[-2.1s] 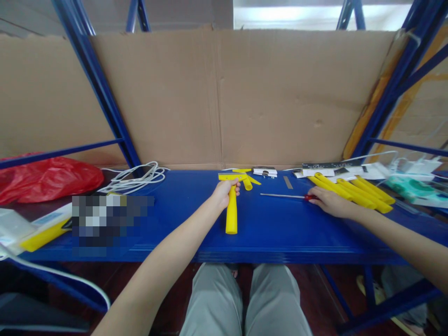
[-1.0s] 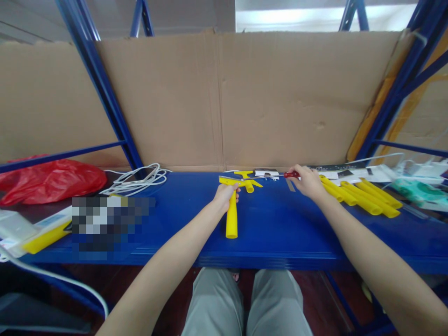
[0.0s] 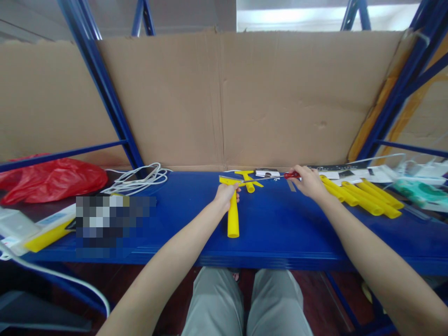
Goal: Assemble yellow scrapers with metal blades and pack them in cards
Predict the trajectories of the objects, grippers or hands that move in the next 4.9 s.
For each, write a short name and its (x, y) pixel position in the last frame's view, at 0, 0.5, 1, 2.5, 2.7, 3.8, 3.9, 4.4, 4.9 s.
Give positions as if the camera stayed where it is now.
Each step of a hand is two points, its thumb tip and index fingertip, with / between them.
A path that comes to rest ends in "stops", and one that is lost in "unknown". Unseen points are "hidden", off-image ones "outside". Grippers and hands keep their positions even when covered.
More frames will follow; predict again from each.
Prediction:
yellow scraper with metal blade: (232, 205) (233, 205) (229, 204) (219, 205) stops
red-handled screwdriver: (275, 177) (275, 178) (272, 180) (264, 189) stops
left hand: (239, 185)/(238, 183) (239, 184)/(239, 184) (237, 191)/(237, 190) (226, 193)/(227, 191) stops
right hand: (290, 177)/(288, 175) (290, 177)/(288, 175) (286, 178)/(284, 176) (275, 191)/(277, 190) stops

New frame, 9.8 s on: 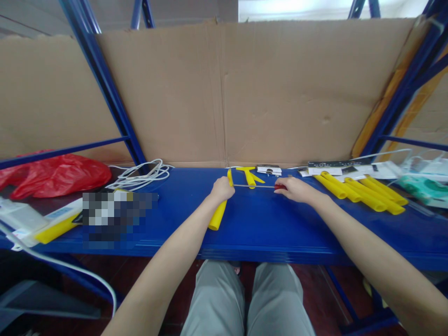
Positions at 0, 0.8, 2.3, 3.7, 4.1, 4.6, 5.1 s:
left hand: (230, 188)/(229, 187) (230, 189)/(229, 187) (232, 190)/(233, 189) (236, 192)/(236, 185) stops
right hand: (276, 189)/(277, 191) (276, 188)/(273, 186) (277, 189)/(278, 191) (276, 193)/(274, 192) (277, 193)/(273, 190) (284, 179)/(279, 179) (283, 177)/(277, 176)

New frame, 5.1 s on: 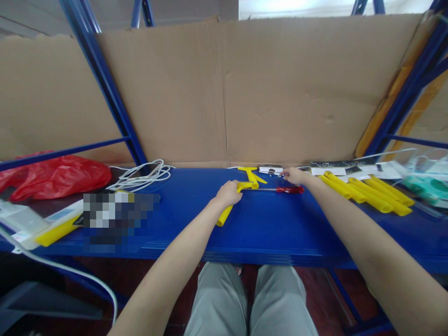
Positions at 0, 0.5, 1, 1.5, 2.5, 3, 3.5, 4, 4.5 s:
yellow scraper with metal blade: (229, 205) (229, 206) (229, 206) (229, 205) (229, 205) (229, 202) (232, 198) (244, 201) (244, 204)
left hand: (240, 192)/(239, 185) (241, 193)/(239, 184) (241, 193)/(239, 185) (241, 193)/(239, 185) (240, 192)/(239, 185) (238, 186)/(237, 178) (243, 181)/(240, 171) (256, 192)/(256, 185) (258, 193)/(257, 188)
right hand: (286, 177)/(279, 176) (285, 177)/(279, 178) (286, 180)/(283, 184) (288, 175)/(283, 176) (282, 176)/(279, 178) (282, 177)/(280, 179) (281, 177)/(280, 180) (272, 171)/(271, 173) (255, 180)/(257, 184)

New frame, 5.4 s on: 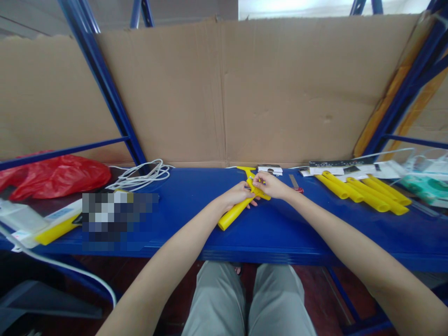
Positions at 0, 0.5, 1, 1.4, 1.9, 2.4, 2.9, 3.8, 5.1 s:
yellow scraper with metal blade: (242, 203) (241, 203) (240, 203) (233, 196) (228, 194) (229, 193) (233, 196) (233, 198) (226, 199)
red-handled screwdriver: (299, 190) (299, 190) (299, 190) (299, 190) (270, 189) (277, 185) (272, 177) stops
left hand: (258, 195)/(254, 189) (256, 195)/(254, 188) (254, 193)/(253, 185) (240, 181)/(242, 173) (232, 181)/(232, 174) (236, 179)/(231, 173) (240, 181)/(233, 174) (241, 184)/(236, 175) (234, 187)/(233, 177)
right hand: (254, 182)/(255, 185) (253, 182)/(255, 181) (251, 180)/(250, 177) (267, 177)/(268, 179) (275, 196)/(279, 192) (284, 190)/(289, 183) (277, 184)/(283, 177) (279, 184)/(283, 179) (276, 184)/(282, 182)

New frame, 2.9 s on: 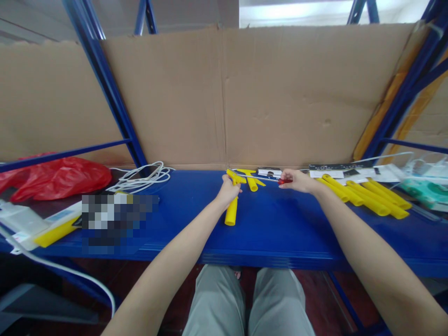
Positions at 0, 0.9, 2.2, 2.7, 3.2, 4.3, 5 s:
left hand: (240, 183)/(234, 176) (241, 186)/(236, 178) (234, 190)/(233, 180) stops
right hand: (277, 187)/(283, 180) (279, 187)/(283, 182) (276, 187)/(282, 185) (275, 186)/(284, 189) (274, 189)/(284, 188) (274, 189)/(282, 185) (279, 185)/(284, 182)

